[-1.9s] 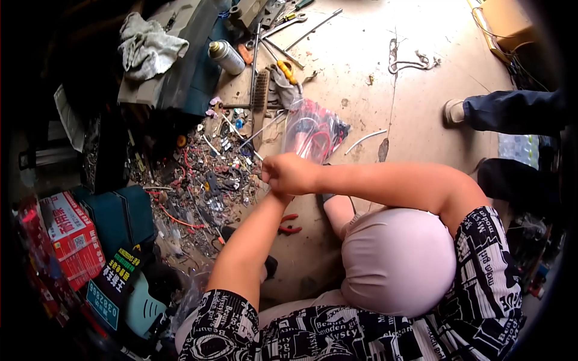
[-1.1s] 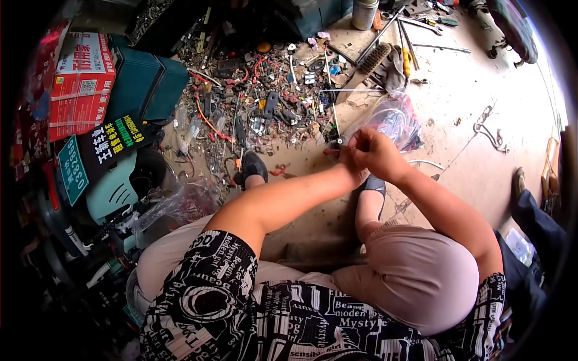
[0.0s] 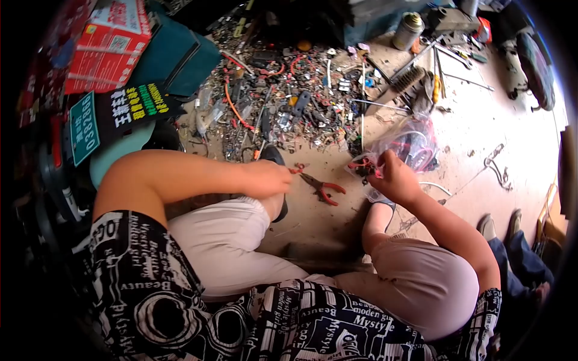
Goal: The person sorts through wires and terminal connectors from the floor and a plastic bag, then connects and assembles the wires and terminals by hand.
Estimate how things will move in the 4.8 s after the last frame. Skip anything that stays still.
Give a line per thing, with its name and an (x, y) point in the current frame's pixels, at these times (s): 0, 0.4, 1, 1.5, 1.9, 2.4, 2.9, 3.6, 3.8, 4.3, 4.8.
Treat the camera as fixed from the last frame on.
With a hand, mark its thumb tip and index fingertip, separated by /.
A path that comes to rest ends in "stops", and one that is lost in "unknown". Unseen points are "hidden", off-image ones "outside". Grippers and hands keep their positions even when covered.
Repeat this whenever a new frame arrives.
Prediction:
clear plastic bag of red and black wires: (406, 148) (394, 150) (390, 148) (392, 145) (389, 146) (392, 143) (392, 143) (393, 143) (396, 145) (414, 150) (407, 171)
short red wire pieces with ring terminals: hidden hidden hidden hidden (270, 93) (275, 70) (278, 67) (293, 72) (288, 78) (330, 143) (479, 126)
left hand: (281, 191)/(287, 191) (269, 142)/(271, 133) (267, 109)/(267, 100) (264, 90)/(263, 85) (268, 88)/(271, 87) (275, 77)/(272, 72) (278, 71)/(274, 65) (290, 78)/(288, 76) (295, 82)/(292, 83) (338, 121)/(336, 135) (491, 121)/(473, 127)
right hand: (375, 176)/(383, 164) (392, 179)/(396, 170) (379, 177)/(386, 172) (376, 171)/(386, 172) (374, 170)/(386, 171) (372, 171)/(386, 170) (374, 172)/(385, 171) (374, 171)/(388, 172) (374, 172)/(387, 173) (387, 170)/(392, 165) unknown

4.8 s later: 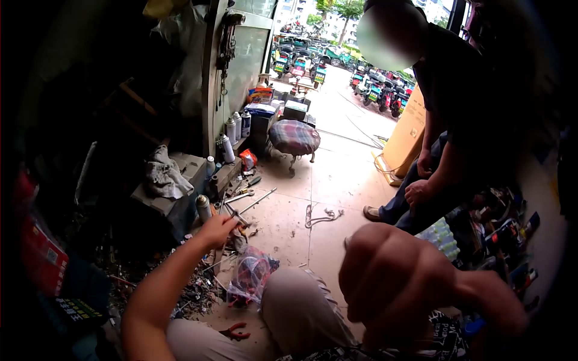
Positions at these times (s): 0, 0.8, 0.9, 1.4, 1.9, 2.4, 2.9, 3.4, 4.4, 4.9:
clear plastic bag of red and black wires: (250, 274) (250, 274) (250, 274) (250, 274) (250, 274) (250, 274) (244, 281) (250, 275) (239, 273) (234, 270)
short red wire pieces with ring terminals: (235, 227) (244, 172) (246, 182) (238, 211) (201, 195) (194, 192) (174, 218) (226, 306) (229, 301) (220, 293)
thin pale stick: hidden (251, 150) (254, 161) (259, 191) (236, 217) (223, 229) hidden hidden hidden hidden
left hand: (236, 221)/(235, 230) (239, 172)/(248, 175) (237, 184)/(245, 187) (231, 212)/(235, 216) (202, 198)/(206, 202) (192, 194)/(199, 200) (172, 221)/(179, 225) (221, 302)/(222, 308) (234, 303)/(238, 307) (232, 286)/(238, 283)
right hand: (374, 287)/(400, 204) (249, 198)/(241, 199) (261, 189)/(254, 188) (273, 185)/(266, 180) (250, 213)/(246, 218) (226, 246)/(231, 253) (223, 252)/(222, 249) (249, 298)/(253, 292) (224, 294)/(228, 295) (217, 288)/(215, 288)

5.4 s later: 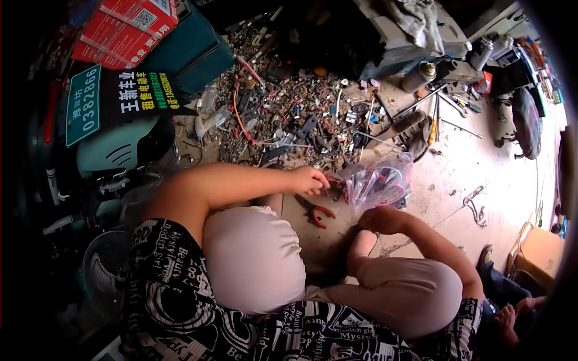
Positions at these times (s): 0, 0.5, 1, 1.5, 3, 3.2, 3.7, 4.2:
orange wire with red ends: (238, 117) (238, 117) (244, 121) (243, 109) (288, 120) stops
small clear packet of thin sticks: (214, 121) (214, 121) (214, 121) (214, 121) (214, 121) (214, 121) (214, 121) (225, 125)
small red terminal connector: hidden hidden hidden hidden hidden (234, 97) (245, 131) hidden
left hand: (323, 186)/(328, 186) (260, 119)/(257, 113) (252, 131)/(251, 132) (255, 120)/(257, 121) (239, 108)/(237, 97) (236, 112)/(234, 104) (244, 138)/(241, 136) (215, 131)/(216, 121)
right hand: (365, 220)/(359, 217) (357, 218)/(341, 185) (349, 205)/(353, 198) (358, 199)/(360, 196) (364, 204)/(365, 203) stops

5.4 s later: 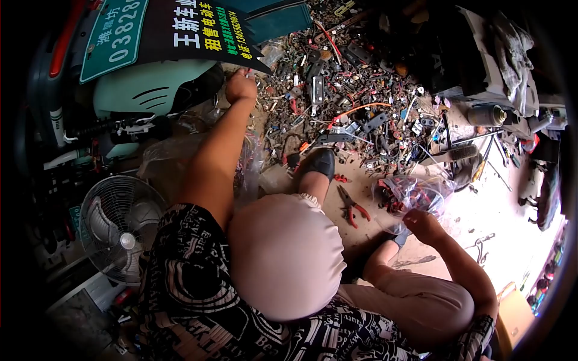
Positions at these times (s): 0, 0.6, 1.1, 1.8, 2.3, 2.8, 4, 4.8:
small clear packet of thin sticks: (260, 83) (260, 83) (267, 84) (281, 83) (404, 123) (418, 152) (400, 167) (402, 168)
small red terminal connector: (247, 72) (241, 81) (251, 89) (274, 89) (321, 108) (400, 150) (388, 188) (385, 191)
left hand: (253, 75)/(247, 72) (250, 78)/(243, 79) (265, 84)/(252, 89) (288, 92)/(279, 93) (405, 130)/(405, 135) (416, 164)/(419, 169) (403, 183)/(407, 196) (412, 184)/(399, 196)
right hand: (407, 222)/(407, 219) (407, 221)/(406, 219) (406, 221)/(406, 219) (409, 217)/(409, 216) (391, 201)/(395, 196) (398, 203)/(400, 204) (398, 203)/(411, 159) (399, 194)/(407, 181)

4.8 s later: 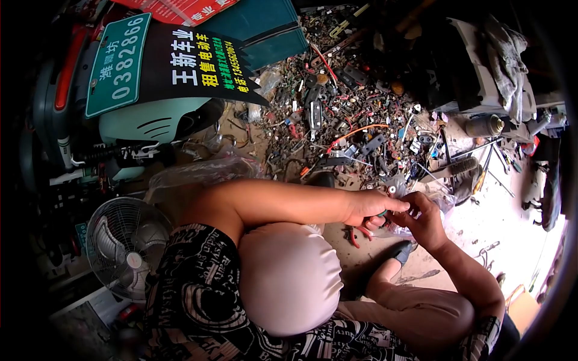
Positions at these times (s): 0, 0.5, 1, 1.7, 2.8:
small clear packet of thin sticks: (397, 191) (391, 191) (376, 170) (243, 127) (241, 132)
left hand: (407, 207)/(396, 218) (400, 206)/(395, 217) (378, 188)/(380, 188) (250, 135)/(245, 137) (233, 119)/(229, 116)
right hand: (396, 216)/(404, 203) (396, 216)/(400, 200) (397, 220)/(403, 190) (410, 224)/(409, 215) (413, 214)/(412, 215)

